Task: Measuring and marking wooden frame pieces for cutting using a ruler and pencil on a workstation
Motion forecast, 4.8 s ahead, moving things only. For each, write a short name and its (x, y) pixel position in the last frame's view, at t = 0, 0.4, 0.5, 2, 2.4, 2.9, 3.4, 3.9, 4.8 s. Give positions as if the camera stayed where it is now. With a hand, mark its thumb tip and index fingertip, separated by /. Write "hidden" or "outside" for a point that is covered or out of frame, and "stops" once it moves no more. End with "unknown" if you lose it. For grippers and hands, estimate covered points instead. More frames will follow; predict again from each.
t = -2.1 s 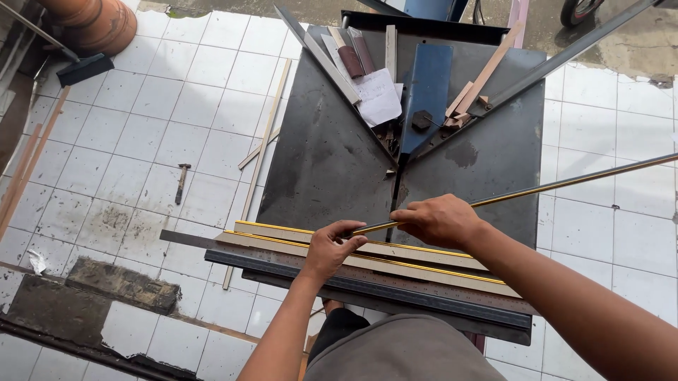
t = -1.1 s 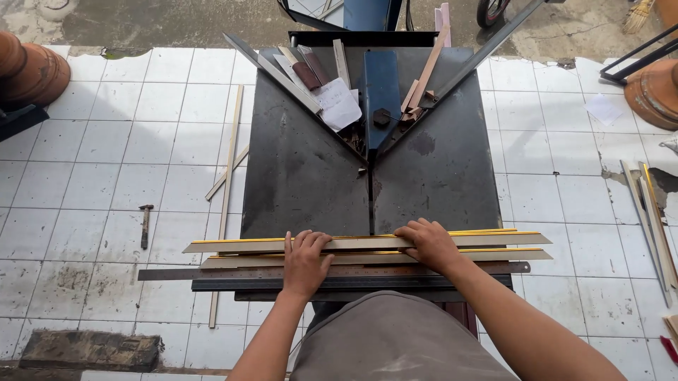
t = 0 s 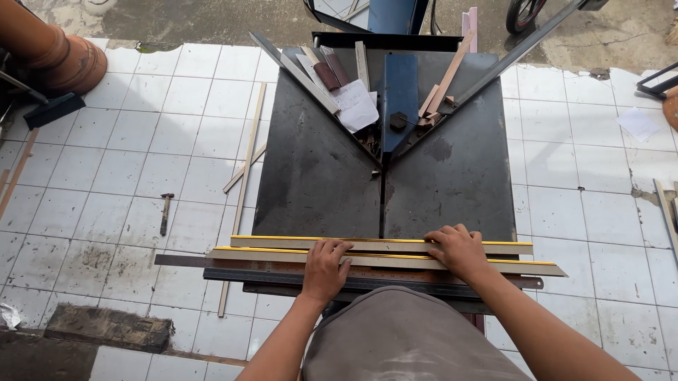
beige and gold frame strip with dark back: (381, 246) (348, 216) (326, 206) (280, 187) (358, 182) (493, 180) (461, 193) (394, 157) (326, 96)
small frame offcut: hidden hidden hidden (431, 221) (547, 220) (568, 175) hidden hidden hidden
left hand: (349, 260)/(351, 246) (372, 231)/(368, 237) (359, 214)/(363, 211) (309, 197)/(310, 196) (398, 200)/(394, 197) (466, 187)/(456, 188) (436, 211)/(420, 210) (408, 174)/(390, 183) (372, 167)/(359, 142)
right hand: (431, 251)/(427, 240) (398, 229)/(396, 225) (379, 224)/(373, 218) (435, 213)/(431, 210) (555, 208)/(545, 204) (573, 168)/(564, 164) (534, 134)/(527, 147) (504, 177)/(498, 165) (408, 179)/(412, 172)

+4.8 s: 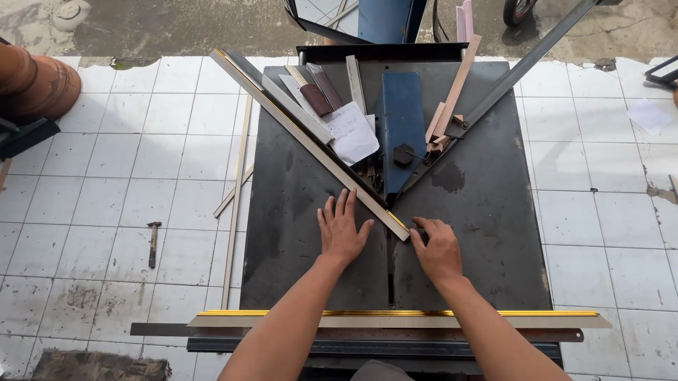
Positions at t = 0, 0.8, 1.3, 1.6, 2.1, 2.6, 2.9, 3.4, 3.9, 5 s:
beige and gold frame strip with dark back: (311, 147) (298, 131) (299, 132) (302, 133) (303, 116) (303, 127) stops
small frame offcut: hidden hidden hidden hidden hidden hidden hidden hidden (417, 221) (461, 221)
left hand: (371, 220)/(354, 189) (363, 191)/(335, 166) (363, 191)/(335, 168) (364, 191)/(335, 167) (362, 168)/(335, 147) (364, 183)/(337, 159) stops
right hand: (414, 230)/(418, 220) (444, 228)/(443, 211) (446, 230)/(445, 213) (447, 230)/(446, 213) (443, 207)/(443, 191) (446, 223)/(446, 206) (446, 224)/(446, 206) (446, 224)/(446, 208) (412, 220)/(418, 217) (456, 218)/(462, 218)

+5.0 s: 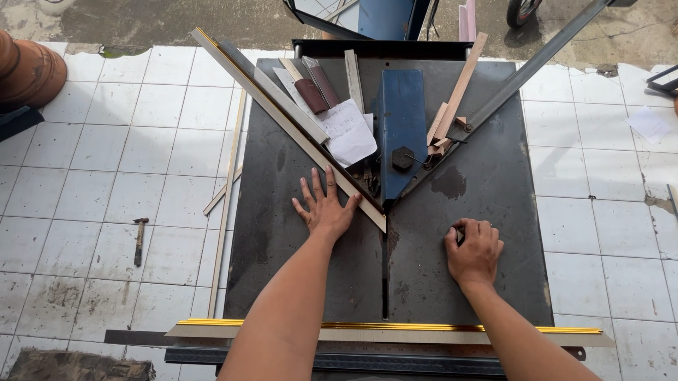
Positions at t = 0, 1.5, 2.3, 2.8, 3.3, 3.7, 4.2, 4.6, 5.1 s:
beige and gold frame strip with dark back: (292, 131) (294, 120) (294, 133) (294, 133) (294, 133) (294, 133) (294, 133) (293, 136) (238, 142)
small frame offcut: (460, 235) (456, 219) (487, 240) (611, 246) (535, 165) hidden hidden hidden hidden
left hand: (357, 192)/(328, 167) (356, 178)/(329, 154) (459, 274)/(459, 276) (594, 222)/(583, 208) (599, 220)/(582, 196) (581, 183)/(575, 178) (470, 211)/(461, 193) (296, 281)/(301, 274) (291, 239)/(293, 242)
right hand: (454, 231)/(461, 231) (451, 215)/(457, 215) (478, 233)/(470, 235) (621, 241)/(603, 230) (543, 163)/(533, 161) (589, 166)/(560, 163) (524, 192)/(470, 190) (350, 248)/(342, 215) (311, 248)/(315, 260)

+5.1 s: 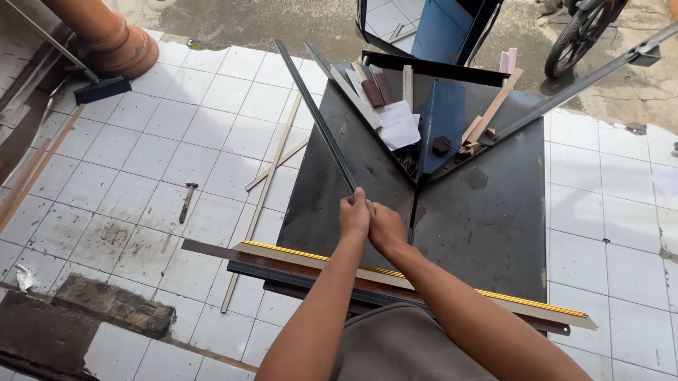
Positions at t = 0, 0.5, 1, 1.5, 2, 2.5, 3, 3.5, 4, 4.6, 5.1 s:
beige and gold frame strip with dark back: (318, 122) (511, 129) (443, 279) (450, 277) (455, 270) (421, 264) (406, 269) (376, 268) (415, 230) (412, 226) (405, 227)
long steel ruler: (369, 286) (369, 286) (369, 286) (369, 286) (366, 281) (368, 285) (387, 286) (412, 255) (376, 245) (386, 240) (388, 232)
left hand: (361, 187)/(355, 196) (415, 238)/(390, 247) (369, 279)/(370, 263) (377, 282)/(382, 258) (401, 290)/(395, 286) (381, 294)/(377, 284) (383, 295)/(374, 288) (334, 258)/(315, 258) (308, 229)/(326, 228) (318, 229)/(329, 213) (297, 214)/(321, 201)
right hand: (369, 203)/(367, 215) (446, 252)/(433, 236) (463, 307)/(458, 277) (462, 297)/(460, 272) (455, 290)/(456, 262) (437, 283)/(436, 261) (423, 301)/(428, 274) (433, 282)/(436, 267) (448, 254)/(448, 240) (422, 258)/(429, 221) (451, 253)/(432, 226)

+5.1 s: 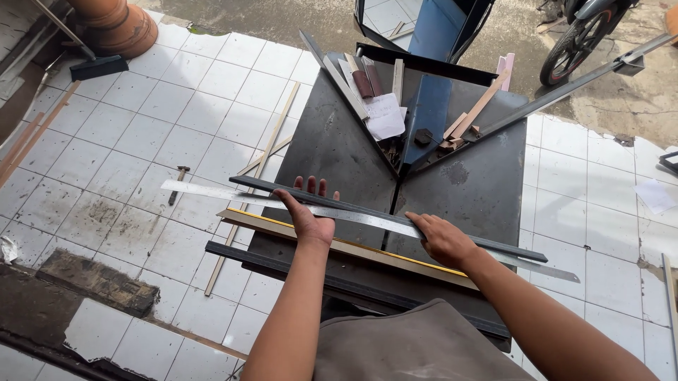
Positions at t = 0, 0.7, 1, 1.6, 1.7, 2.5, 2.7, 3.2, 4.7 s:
beige and gold frame strip with dark back: (386, 218) (382, 228) (389, 232) (389, 235) (388, 234) (378, 234) (370, 229) (373, 228) (338, 221)
long steel ruler: (366, 219) (373, 234) (379, 238) (376, 237) (375, 236) (386, 232) (382, 229) (407, 235) (350, 224)
dark pencil: hidden hidden (377, 276) (402, 220) (404, 219) (426, 215) (424, 216) (435, 222) (418, 229)
left hand: (275, 193)/(300, 183) (281, 205)/(304, 214) (284, 212)/(309, 208) (288, 216)/(305, 225) (282, 216)/(304, 224) (238, 231)/(268, 204) (239, 226)/(272, 201) (251, 213)/(280, 207) (217, 198)/(244, 193)
right hand: (425, 242)/(408, 215) (388, 275)/(395, 273) (387, 278)/(392, 275) (396, 246)/(394, 238) (397, 243)/(400, 239) (420, 244)/(414, 233) (412, 244)/(408, 229) (423, 248)/(424, 235) (400, 227)/(415, 246)

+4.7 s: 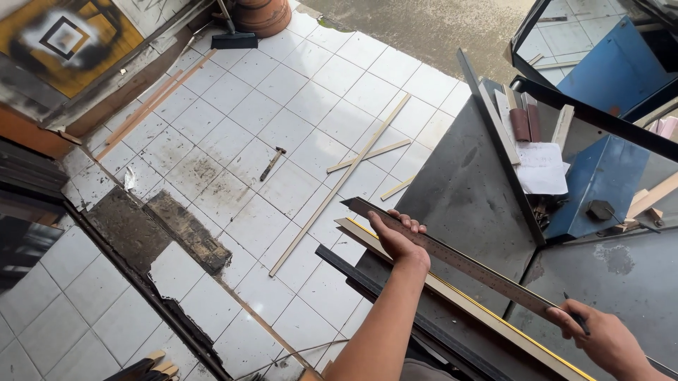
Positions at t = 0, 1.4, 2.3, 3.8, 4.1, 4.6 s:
dark pencil: (577, 315) (571, 320) (561, 317) stops
right hand: (552, 304)/(565, 333) (548, 311)/(554, 335) (538, 307)/(545, 331) stops

